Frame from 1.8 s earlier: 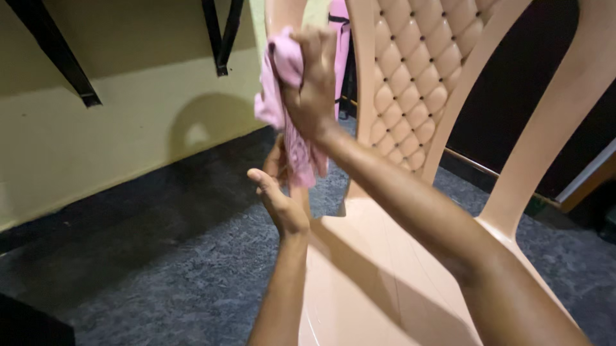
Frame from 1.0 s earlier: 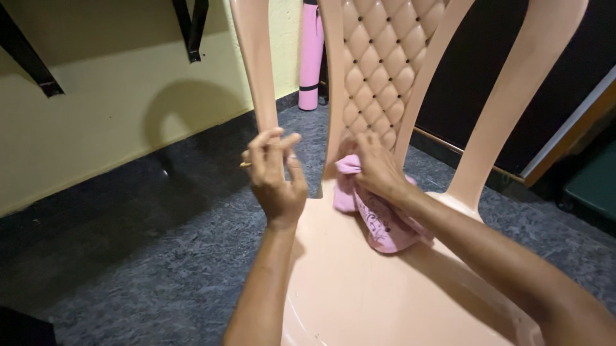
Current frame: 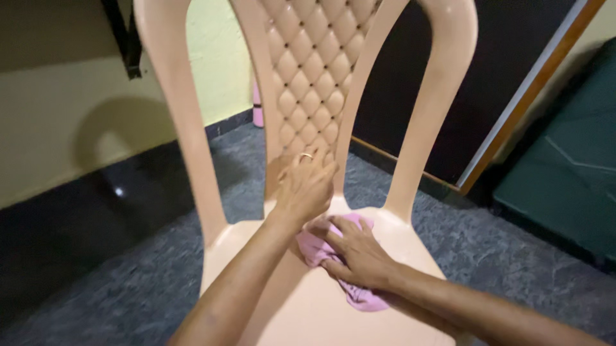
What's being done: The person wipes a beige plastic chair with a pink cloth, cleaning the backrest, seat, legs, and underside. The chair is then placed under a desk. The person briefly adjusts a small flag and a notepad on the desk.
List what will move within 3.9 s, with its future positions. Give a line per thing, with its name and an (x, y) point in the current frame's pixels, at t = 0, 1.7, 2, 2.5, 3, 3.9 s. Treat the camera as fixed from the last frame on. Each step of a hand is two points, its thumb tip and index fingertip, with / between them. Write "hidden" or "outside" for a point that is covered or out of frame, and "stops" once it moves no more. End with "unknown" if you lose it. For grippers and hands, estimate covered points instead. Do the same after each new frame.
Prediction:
pink cloth: (337, 255) (448, 57) (433, 126) (429, 99) (431, 97) hidden
beige plastic chair: (308, 207) (310, 189) stops
left hand: (326, 181)/(330, 172) (348, 153)/(362, 118) (346, 152)/(362, 116) (346, 152)/(360, 116) (346, 147)/(360, 115) (344, 149)/(357, 120)
right hand: (326, 264)/(315, 229) (446, 55)/(446, 41) (416, 154)/(400, 144) (427, 124)/(402, 109) (416, 118)/(408, 106) unknown

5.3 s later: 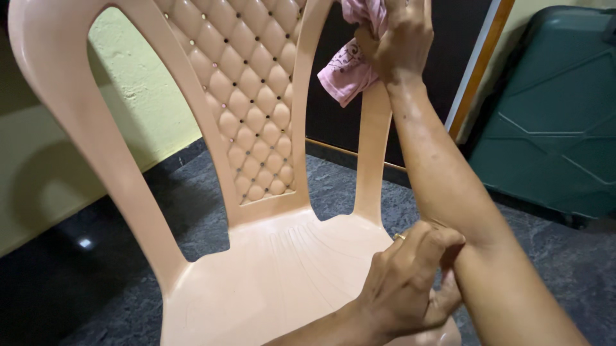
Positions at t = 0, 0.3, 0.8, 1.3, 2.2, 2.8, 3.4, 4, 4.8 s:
pink cloth: (356, 48) (358, 49) (359, 49) (362, 110) (367, 105) (372, 268) (357, 274) (317, 260) (266, 309)
beige plastic chair: (274, 216) (274, 216) (274, 216) (274, 216) (274, 216) (287, 250) (286, 270) stops
left hand: (455, 274)/(450, 244) (447, 316)/(476, 243) (464, 309)/(463, 251) (432, 266)/(431, 253) (387, 236)/(384, 235) outside outside/(380, 338) (316, 316)/(302, 300) (228, 307)/(231, 296)
right hand: (370, 26)/outside (370, 26)/outside (371, 30)/outside (359, 103)/(363, 85) (362, 103)/(362, 87) (381, 274)/(351, 242) (365, 274)/(343, 239) (329, 267)/(325, 237) (276, 314)/(274, 291)

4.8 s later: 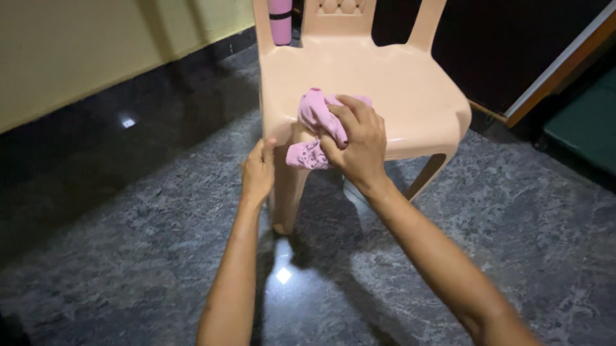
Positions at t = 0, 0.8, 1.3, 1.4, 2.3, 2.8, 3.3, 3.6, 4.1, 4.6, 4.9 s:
pink cloth: (318, 127) (297, 173) (294, 187) (298, 164) (288, 214) (304, 134) (294, 221) (307, 174) (409, 128) (418, 130) (413, 132)
beige plastic chair: (351, 91) (349, 109) (349, 109) (349, 109) (349, 109) (349, 109) (349, 109) (349, 109) (356, 104) (351, 106) (327, 102)
left hand: (272, 139)/(273, 142) (271, 145)/(288, 143) (269, 146)/(284, 144) (269, 146)/(285, 144) (271, 149)/(286, 152) (273, 149)/(287, 146) (273, 147)/(286, 148) (268, 147)/(277, 146) (356, 163)/(368, 131) (295, 153)/(328, 125) (248, 147)/(260, 108)
right hand: (326, 136)/(330, 108) (300, 212)/(296, 201) (299, 221)/(287, 207) (297, 205)/(283, 191) (298, 240)/(291, 231) (295, 175)/(293, 160) (300, 246)/(292, 238) (310, 207)/(302, 197) (418, 132)/(421, 117) (410, 128)/(429, 118) (409, 137)/(424, 123)

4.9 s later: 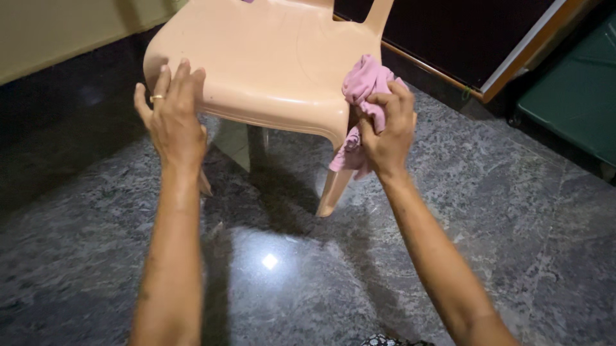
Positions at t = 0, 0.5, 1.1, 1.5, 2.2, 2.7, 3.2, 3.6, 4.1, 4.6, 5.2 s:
pink cloth: (364, 106) (385, 94) (349, 194) (361, 169) (343, 205) (362, 167) (402, 94) (395, 105) (299, 155) (364, 136) (384, 135)
beige plastic chair: (274, 67) (282, 73) (285, 80) (285, 80) (285, 80) (285, 80) (286, 75) (282, 72) (283, 61) (276, 62) (271, 64)
left hand: (196, 113)/(206, 71) (352, 128)/(345, 91) (354, 127)/(343, 95) (351, 126)/(340, 94) (354, 125)/(342, 93) (354, 126)/(342, 94) (351, 127)/(334, 90) (357, 136)/(326, 99) (255, 98)/(226, 70) (315, 101)/(317, 72) (251, 116)/(272, 80)
right hand: (360, 111)/(374, 97) (366, 110)/(374, 98) (337, 206)/(347, 192) (355, 179)/(363, 161) (339, 213)/(345, 197) (356, 180)/(367, 161) (403, 90)/(419, 75) (394, 106)/(406, 96) (312, 163)/(330, 142) (363, 146)/(386, 134) (385, 143)/(405, 135)

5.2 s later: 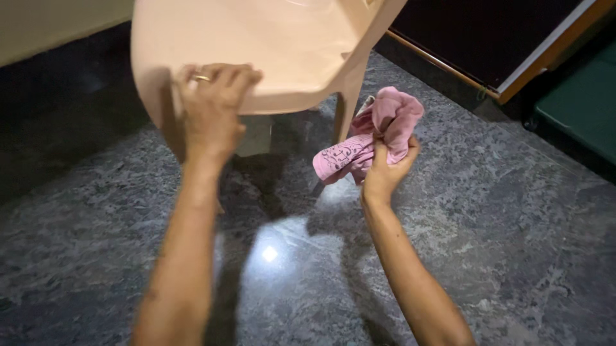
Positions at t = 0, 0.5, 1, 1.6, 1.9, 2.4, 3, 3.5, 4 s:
pink cloth: (377, 133) (354, 137) (339, 140) (297, 108) (302, 171) (308, 140) (303, 175) (306, 138) (305, 145)
beige plastic chair: (255, 58) (225, 60) (229, 60) (232, 75) (234, 87) stops
left hand: (235, 113)/(256, 74) (192, 113)/(194, 59) (252, 89)/(252, 80) (280, 140)/(273, 129) (287, 144)/(285, 144) (290, 145)/(287, 145) stops
right hand: (378, 141)/(400, 132) (358, 146)/(377, 135) (344, 150)/(359, 137) (299, 136)/(303, 108) (297, 193)/(301, 169) (303, 162)/(308, 143) (293, 195)/(303, 175) (312, 158)/(310, 136) (299, 171)/(301, 153)

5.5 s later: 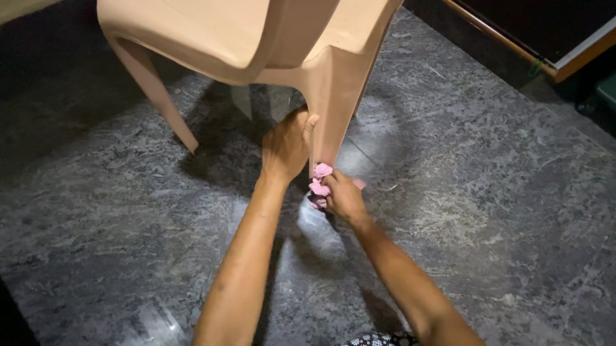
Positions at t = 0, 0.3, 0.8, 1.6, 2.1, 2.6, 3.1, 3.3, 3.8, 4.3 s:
pink cloth: (323, 183) (338, 189) (367, 152) (399, 125) (400, 124) (375, 121) (369, 87) (355, 76) (331, 180) (350, 99)
beige plastic chair: (260, 53) (256, 41) (270, 29) (314, 20) (311, 25) (270, 28) (275, 31) stops
left hand: (314, 116)/(308, 121) (340, 115)/(298, 96) (360, 96)/(296, 85) (318, 123)/(263, 81) (250, 115)/(194, 53) (200, 98)/(178, 60) (326, 102)/(315, 85) (332, 104)/(325, 84) (337, 108)/(326, 81) (332, 110)/(325, 84)
right hand: (327, 193)/(324, 177) (345, 181)/(346, 174) (379, 142)/(381, 143) (421, 125)/(425, 125) (423, 120)/(435, 117) (396, 115)/(410, 109) (383, 83)/(406, 57) (362, 68)/(364, 41) (330, 174)/(328, 157) (347, 75)/(353, 46)

